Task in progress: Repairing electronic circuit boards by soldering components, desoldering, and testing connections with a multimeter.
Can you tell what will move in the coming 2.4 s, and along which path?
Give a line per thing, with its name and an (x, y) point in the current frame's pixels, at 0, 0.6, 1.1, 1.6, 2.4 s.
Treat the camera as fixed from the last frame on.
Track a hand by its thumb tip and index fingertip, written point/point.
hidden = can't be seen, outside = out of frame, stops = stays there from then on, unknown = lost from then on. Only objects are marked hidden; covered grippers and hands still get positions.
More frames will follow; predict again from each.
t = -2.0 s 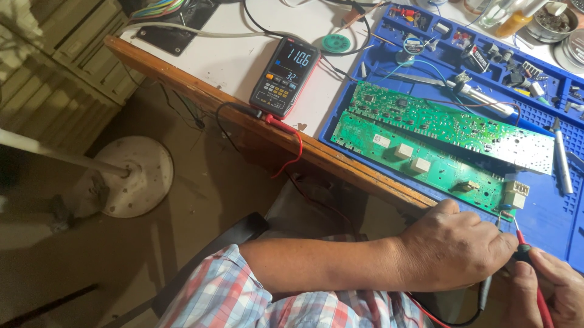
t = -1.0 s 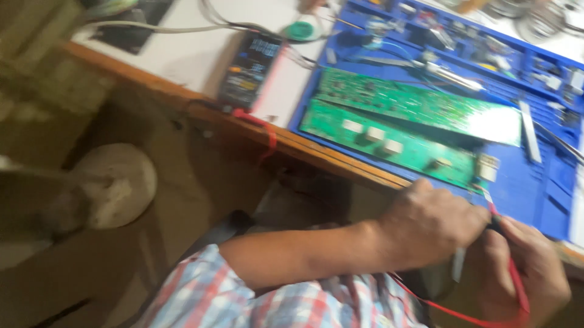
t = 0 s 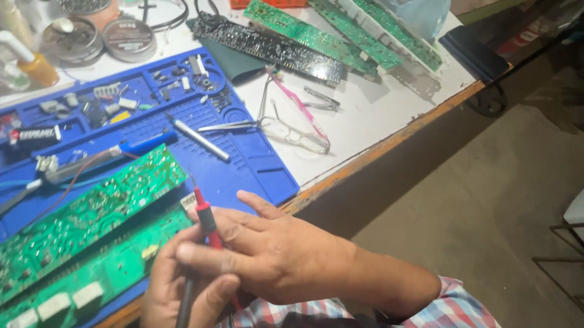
red multimeter probe: (209, 228) (214, 254) (200, 245) (205, 318) (289, 254)
black multimeter probe: (187, 296) (201, 279) (188, 295) outside outside
green circuit board with metal heat sink: (365, 36) (348, 13) (378, 46) (152, 267) (124, 284)
left hand: (232, 279)/(202, 226) (235, 274)/(226, 237) (220, 265)/(204, 239) outside/(190, 324) (262, 311)/(245, 281)
right hand: (225, 275)/(189, 253) (370, 39)/(371, 38) (419, 47)/(384, 48) (230, 221)/(271, 222) (280, 301)/(283, 250)

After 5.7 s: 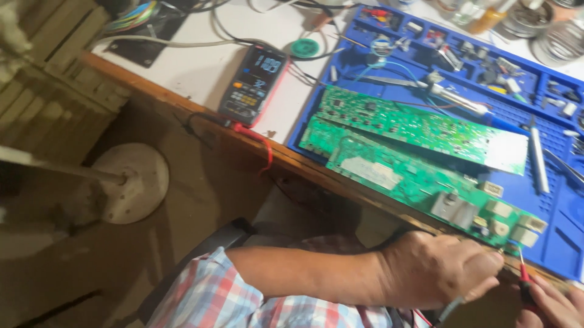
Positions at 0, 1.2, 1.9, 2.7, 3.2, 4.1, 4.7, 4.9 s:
red multimeter probe: (527, 287) (411, 228) (422, 236) (410, 173) (418, 166) (543, 261) (497, 244) (498, 243)
black multimeter probe: (452, 305) (391, 236) (396, 243) (372, 214) (374, 210) (360, 205) (364, 209) (349, 206)
green circuit board in white plastic frame: hidden outside outside (482, 215) (485, 255) (489, 268) (487, 261) (484, 260)
left hand: (494, 276)/(493, 259) (403, 252)/(413, 221) (411, 256)/(419, 226) (398, 207)/(397, 165) (402, 196)/(408, 160) (393, 191)/(398, 158) (396, 201)/(404, 164) (382, 202)/(389, 164)
right hand: (524, 318)/(531, 288) outside outside (547, 285)/outside (451, 237)/(474, 210) (500, 235)/(473, 204) (472, 226)/(469, 207) (474, 227)/(473, 210)

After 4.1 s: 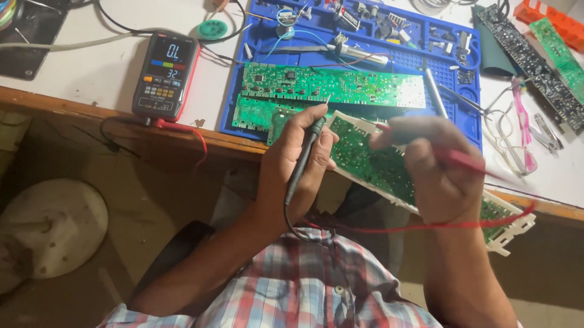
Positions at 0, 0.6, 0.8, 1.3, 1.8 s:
red multimeter probe: (447, 155) (417, 158) (418, 158) (410, 174) (405, 174)
black multimeter probe: (304, 159) (307, 160) (292, 160) (270, 173) (283, 181)
left hand: (327, 137)/(326, 109) (331, 144)/(331, 111) (318, 146)/(318, 114) (306, 165)/(313, 146) (317, 169)/(315, 154)
right hand: (414, 145)/(392, 129) (396, 149)/(391, 136) (399, 150)/(395, 137) (387, 170)/(385, 163) (382, 172)/(380, 167)

